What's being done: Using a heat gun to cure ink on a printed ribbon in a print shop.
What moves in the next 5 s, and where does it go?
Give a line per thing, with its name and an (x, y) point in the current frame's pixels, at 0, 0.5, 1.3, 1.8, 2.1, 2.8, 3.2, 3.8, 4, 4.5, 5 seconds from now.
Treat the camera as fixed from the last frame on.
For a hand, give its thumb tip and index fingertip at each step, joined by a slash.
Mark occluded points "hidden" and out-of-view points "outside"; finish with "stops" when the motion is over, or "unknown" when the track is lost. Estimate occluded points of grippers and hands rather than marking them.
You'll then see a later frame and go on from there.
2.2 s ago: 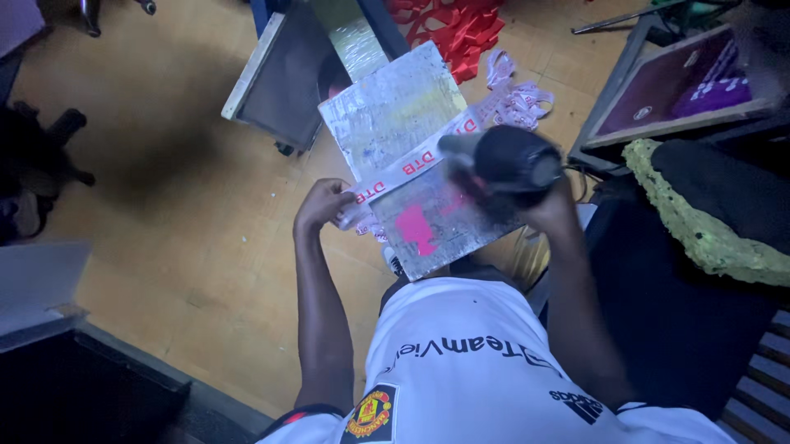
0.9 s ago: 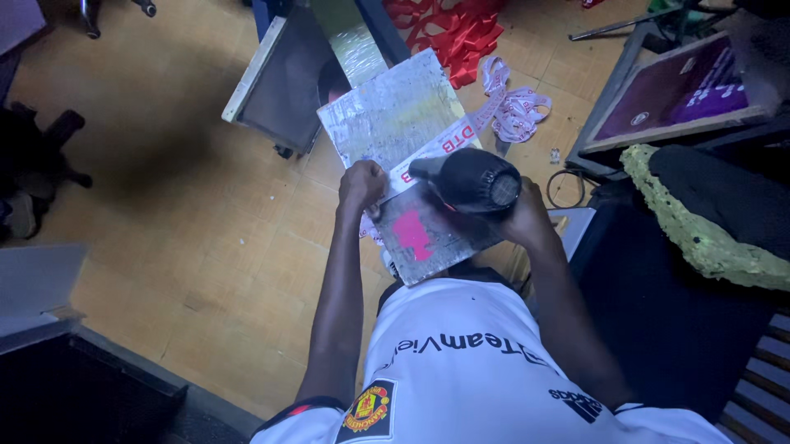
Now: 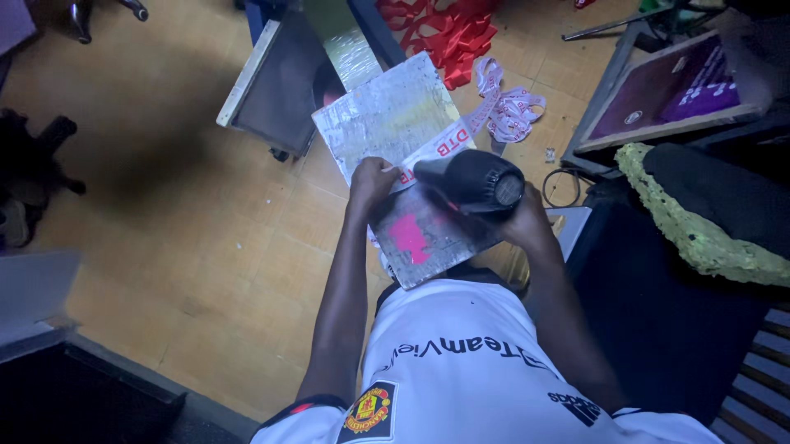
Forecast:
black hair dryer: (476, 181) (528, 154) (469, 163) (491, 162) (479, 166) (496, 159) (468, 165) (485, 162) (473, 163) (478, 148) (447, 136)
white ribbon with red DTB print: (432, 150) (393, 139) (378, 137) (404, 142) (398, 143) (397, 145) (381, 131) (391, 146) (376, 128) (377, 123) (420, 179)
left hand: (401, 171)/(396, 176) (351, 175)/(349, 178) (343, 196)/(342, 193) (411, 205)/(408, 205) (371, 211)/(374, 212) (378, 200)/(380, 222) (358, 190)/(365, 181) (385, 187)/(391, 176) (353, 186)/(345, 173) (378, 194)/(369, 180) (409, 174)/(417, 178)
right hand: (475, 210)/(486, 192) (505, 202)/(516, 184) (461, 198)/(472, 179) (476, 202)/(488, 184) (469, 197)/(481, 178) (478, 192)/(491, 175) (451, 190)/(463, 174) (458, 194)/(472, 179) (447, 191)/(461, 175) (438, 183)/(452, 168) (431, 185)/(441, 159)

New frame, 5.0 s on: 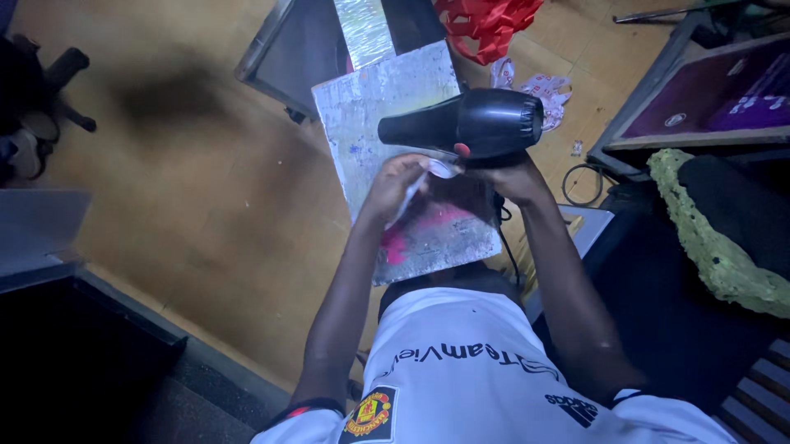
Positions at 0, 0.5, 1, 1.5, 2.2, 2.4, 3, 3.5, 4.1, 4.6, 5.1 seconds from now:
black hair dryer: (475, 125) (468, 129) (458, 126) (462, 143) (452, 133) (447, 136) (459, 138) (470, 145) (482, 129) (502, 126) (500, 134)
white ribbon with red DTB print: (439, 168) (418, 158) (417, 162) (415, 164) (417, 163) (416, 166) (422, 172) (415, 185) (417, 148) (438, 153) (437, 144)
left hand: (428, 162)/(436, 166) (405, 155)/(406, 160) (408, 157)/(406, 166) (404, 164)/(397, 175) (426, 167)/(419, 171) (429, 169)/(422, 169) (426, 169)/(418, 176) (403, 185)/(401, 188) (383, 161)/(382, 141) (418, 148)/(419, 156) (405, 147)/(406, 157)
right hand: (450, 177)/(465, 148) (434, 172)/(445, 153) (440, 163)/(450, 147) (445, 170)/(454, 156) (447, 155)/(455, 145) (447, 155)/(454, 146) (463, 150)/(469, 144) (474, 153)/(476, 154) (497, 165)/(497, 163) (486, 149)/(485, 143) (483, 144)/(480, 135)

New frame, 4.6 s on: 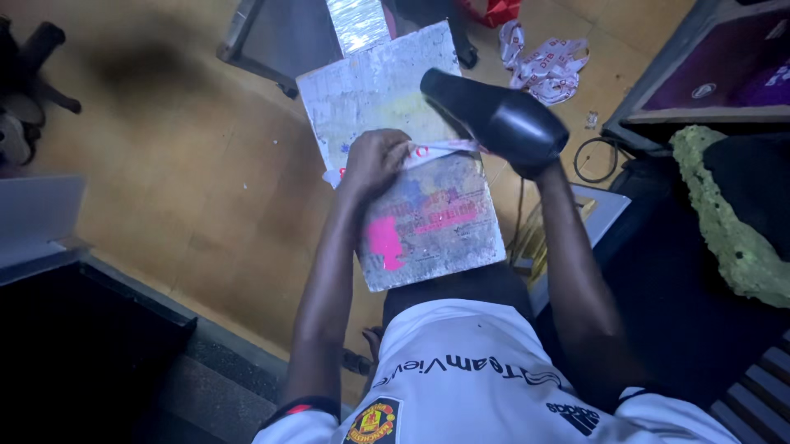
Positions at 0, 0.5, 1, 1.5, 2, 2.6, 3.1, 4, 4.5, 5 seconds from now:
black hair dryer: (504, 121) (501, 133) (428, 208) (414, 196) (414, 196) (414, 196) (414, 196) (414, 196) (406, 202) (443, 173)
white ribbon with red DTB print: (432, 149) (432, 138) (431, 108) (442, 104) (432, 98) (396, 117) (394, 111) (375, 110) (388, 105) (394, 102)
left hand: (410, 144)/(412, 152) (397, 139)/(398, 150) (388, 108)/(389, 122) (395, 104)/(398, 106) (402, 105)/(399, 118) (350, 118)/(346, 130) (329, 110)/(324, 125) (301, 106)/(295, 102) (344, 117)/(334, 113) (347, 116)/(339, 111)
right hand: (486, 144)/(485, 137) (482, 142)/(479, 131) (455, 230)/(451, 204) (449, 175)/(449, 158) (463, 82)/(463, 85) (469, 95)/(460, 88) (466, 83)/(458, 81) (450, 70)/(456, 59) (429, 229)/(429, 198) (446, 204)/(457, 195)

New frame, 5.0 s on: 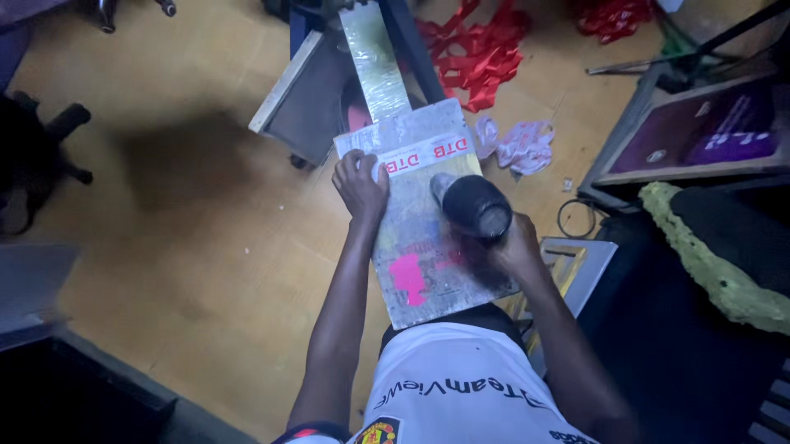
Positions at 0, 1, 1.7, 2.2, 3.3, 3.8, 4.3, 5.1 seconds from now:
black hair dryer: (474, 207) (501, 173) (470, 171) (473, 165) (493, 143) (514, 131) (491, 161) (514, 147)
white ribbon with red DTB print: (422, 155) (434, 152) (417, 157) (409, 160) (429, 151) (432, 165) (431, 166) (438, 163)
left hand: (382, 167)/(375, 163) (392, 167)/(387, 162) (394, 165)/(390, 158) (389, 165)/(376, 155) (408, 156)/(404, 157) (412, 164)/(413, 169) (409, 182)/(396, 184) (413, 169)/(411, 175)
right hand: (477, 234)/(485, 227) (498, 225)/(484, 205) (462, 203)/(473, 179) (466, 200)/(486, 178) (499, 170)/(508, 164) (525, 175)/(525, 151) (507, 189)/(506, 180) (519, 179)/(527, 174)

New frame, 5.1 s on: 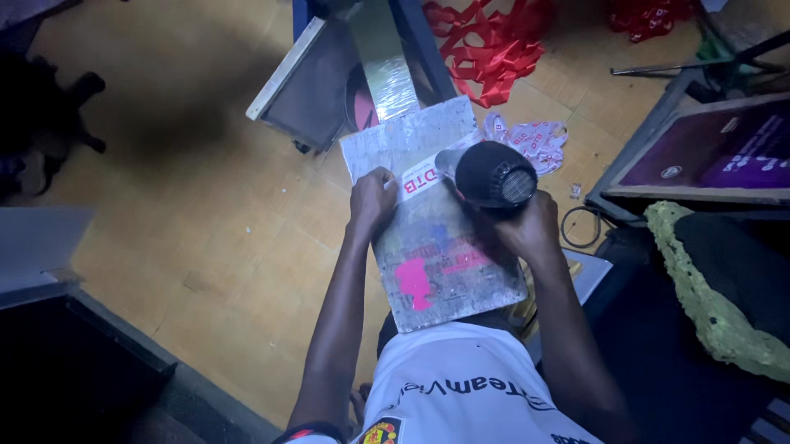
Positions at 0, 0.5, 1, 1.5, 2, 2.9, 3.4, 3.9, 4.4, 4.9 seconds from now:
black hair dryer: (490, 175) (493, 175) (496, 175) (519, 167) (524, 164) (485, 188) (472, 188) (485, 188) (493, 178) (507, 170)
white ribbon with red DTB print: (422, 178) (423, 179) (419, 181) (434, 173) (443, 169) (432, 169) (416, 186) (424, 177) (422, 189) (429, 181)
left hand: (395, 182)/(395, 187) (390, 178)/(393, 183) (394, 183)/(389, 188) (401, 187)/(390, 184) (410, 188)/(405, 190) (400, 188)/(397, 188) (394, 184)/(398, 188) (412, 184)/(406, 178) (383, 213)/(380, 202) (396, 208)/(390, 211)
right hand: (493, 208)/(505, 202) (506, 206)/(510, 203) (501, 208)/(508, 196) (508, 197)/(529, 184) (512, 193)/(533, 183) (502, 217)/(502, 202) (489, 219)/(490, 200) (498, 227)/(498, 210) (497, 217)/(507, 197) (505, 203)/(519, 192)

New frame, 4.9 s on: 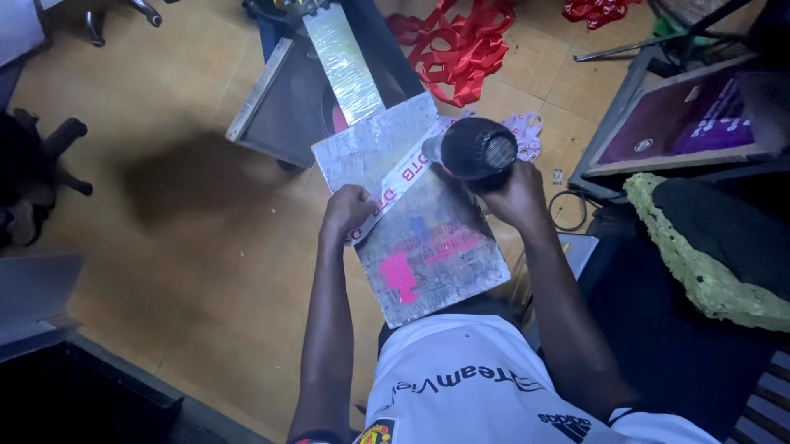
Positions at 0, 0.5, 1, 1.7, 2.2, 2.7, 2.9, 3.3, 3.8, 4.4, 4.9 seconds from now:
black hair dryer: (474, 150) (467, 163) (460, 171) (472, 162) (468, 153) (461, 154) (478, 138) (472, 148) (471, 153) (466, 163) (477, 156)
left hand: (378, 205)/(372, 209) (386, 193)/(379, 194) (379, 189)/(378, 188) (364, 213)/(365, 215) (392, 194)/(388, 196) (385, 199)/(379, 194) (384, 203)/(382, 202) (382, 203)/(378, 201) (381, 201)/(376, 201) stops
right hand: (477, 182)/(490, 170) (480, 192)/(483, 177) (472, 205)/(473, 184) (475, 194)/(480, 173) (481, 173)/(495, 160) (458, 188)/(475, 173) (475, 178)/(492, 158) (472, 182)/(486, 173) (470, 186)/(484, 174) (475, 197)/(483, 187) (478, 195)/(493, 184)

